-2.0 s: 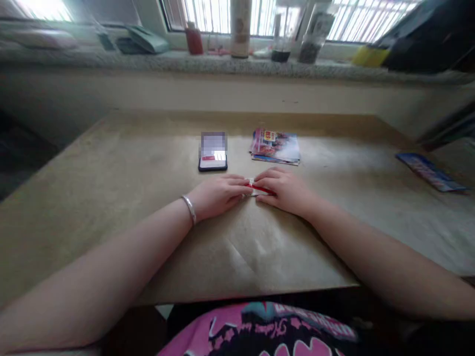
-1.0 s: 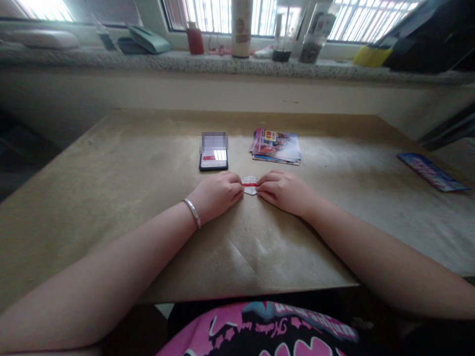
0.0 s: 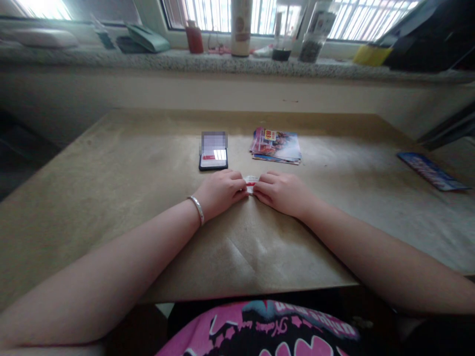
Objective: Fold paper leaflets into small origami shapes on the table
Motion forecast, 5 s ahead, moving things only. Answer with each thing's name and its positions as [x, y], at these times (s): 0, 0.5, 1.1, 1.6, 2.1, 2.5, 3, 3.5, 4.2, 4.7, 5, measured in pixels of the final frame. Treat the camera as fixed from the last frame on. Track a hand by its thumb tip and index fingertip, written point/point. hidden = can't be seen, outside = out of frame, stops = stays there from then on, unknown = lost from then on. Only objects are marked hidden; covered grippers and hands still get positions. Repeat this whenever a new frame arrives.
left hand: [248, 192]/[241, 192] [249, 190]/[241, 192] [247, 192]/[244, 193] [244, 196]/[252, 192] [245, 195]/[252, 190] [245, 192]/[250, 192] [244, 190]/[250, 191] [244, 191]/[250, 193] [244, 191]/[252, 192] [242, 191]/[249, 194] [240, 191]/[244, 196]
right hand: [255, 194]/[259, 193] [254, 191]/[255, 191] [257, 189]/[257, 192] [257, 188]/[259, 191] [258, 189]/[255, 191] [259, 189]/[256, 191] [258, 189]/[258, 192] [259, 189]/[257, 191] [261, 190]/[255, 193] [265, 192]/[258, 193] [267, 193]/[261, 195]

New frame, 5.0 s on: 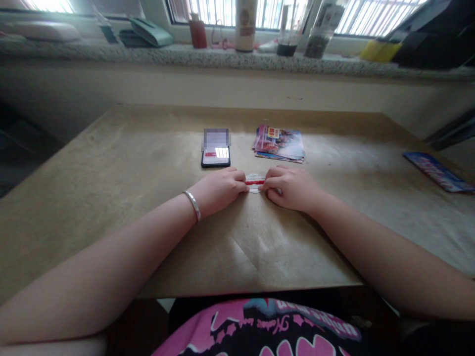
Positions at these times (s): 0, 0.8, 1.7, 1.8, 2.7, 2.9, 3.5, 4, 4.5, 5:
left hand: [241, 188]/[246, 193] [236, 190]/[237, 193] [250, 201]/[256, 189] [250, 202]/[256, 189] [250, 197]/[256, 185] [251, 197]/[256, 182] [247, 188]/[254, 179] [247, 187]/[246, 187] stops
right hand: [269, 190]/[263, 192] [276, 189]/[270, 192] [274, 185]/[264, 190] [273, 187]/[263, 191] [265, 194]/[256, 187] [260, 195]/[256, 188] [261, 193]/[257, 188] [258, 192]/[252, 187] [255, 193]/[252, 187] [255, 189]/[255, 189]

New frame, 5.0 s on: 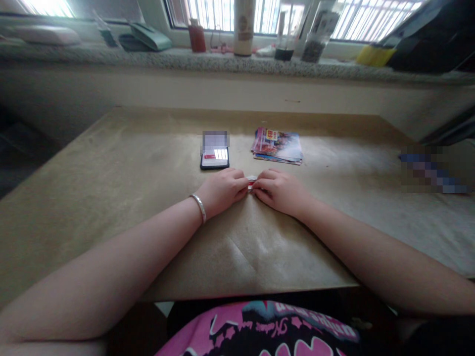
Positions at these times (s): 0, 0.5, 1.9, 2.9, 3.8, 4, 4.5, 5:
left hand: [248, 188]/[244, 191] [247, 189]/[246, 192] [249, 195]/[256, 190] stops
right hand: [254, 191]/[254, 191] [255, 189]/[256, 191] [262, 189]/[262, 190] [262, 189]/[260, 191] [264, 190]/[257, 191] [265, 190]/[258, 192] [261, 188]/[260, 189] [262, 187]/[261, 187]

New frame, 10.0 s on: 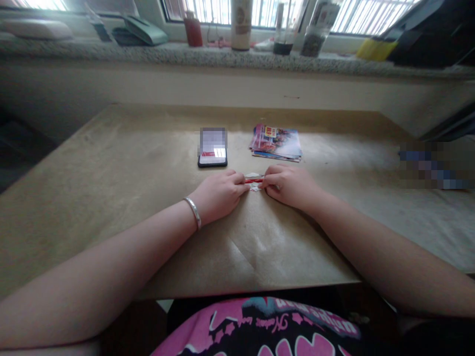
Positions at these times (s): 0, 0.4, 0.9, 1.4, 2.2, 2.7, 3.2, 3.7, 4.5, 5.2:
left hand: [241, 192]/[250, 190] [241, 190]/[248, 190] [234, 187]/[240, 191] [235, 189]/[243, 189] [244, 191]/[247, 178] [243, 188]/[252, 171] [244, 183]/[247, 184] [243, 184]/[249, 186] [245, 189]/[252, 187] [246, 189]/[243, 191]
right hand: [267, 187]/[262, 190] [271, 187]/[266, 190] [276, 187]/[270, 191] [267, 180]/[261, 174] [261, 190]/[260, 183] [255, 184]/[254, 177] [262, 183]/[261, 186] [256, 186]/[256, 187] [266, 187]/[262, 190] [255, 191]/[251, 191]

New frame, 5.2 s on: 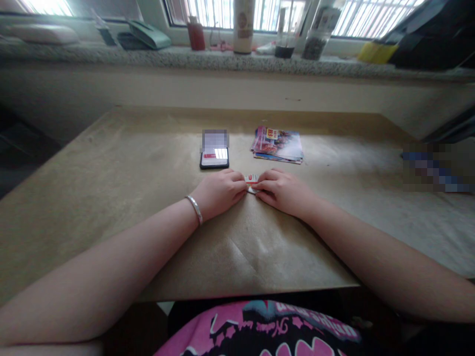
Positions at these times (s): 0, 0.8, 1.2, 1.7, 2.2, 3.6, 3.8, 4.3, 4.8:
left hand: [247, 190]/[244, 192] [246, 191]/[247, 192] [243, 192]/[254, 188] [246, 194]/[253, 188] [246, 193]/[251, 190] [245, 192]/[255, 189] [244, 194]/[251, 191] [242, 193]/[246, 194] [242, 194]/[245, 194]
right hand: [256, 193]/[252, 192] [258, 186]/[257, 189] [257, 185]/[260, 188] [261, 187]/[259, 188] [260, 188]/[258, 190] [265, 190]/[256, 191] [266, 191]/[259, 193] [267, 190]/[261, 192] [269, 191]/[264, 193]

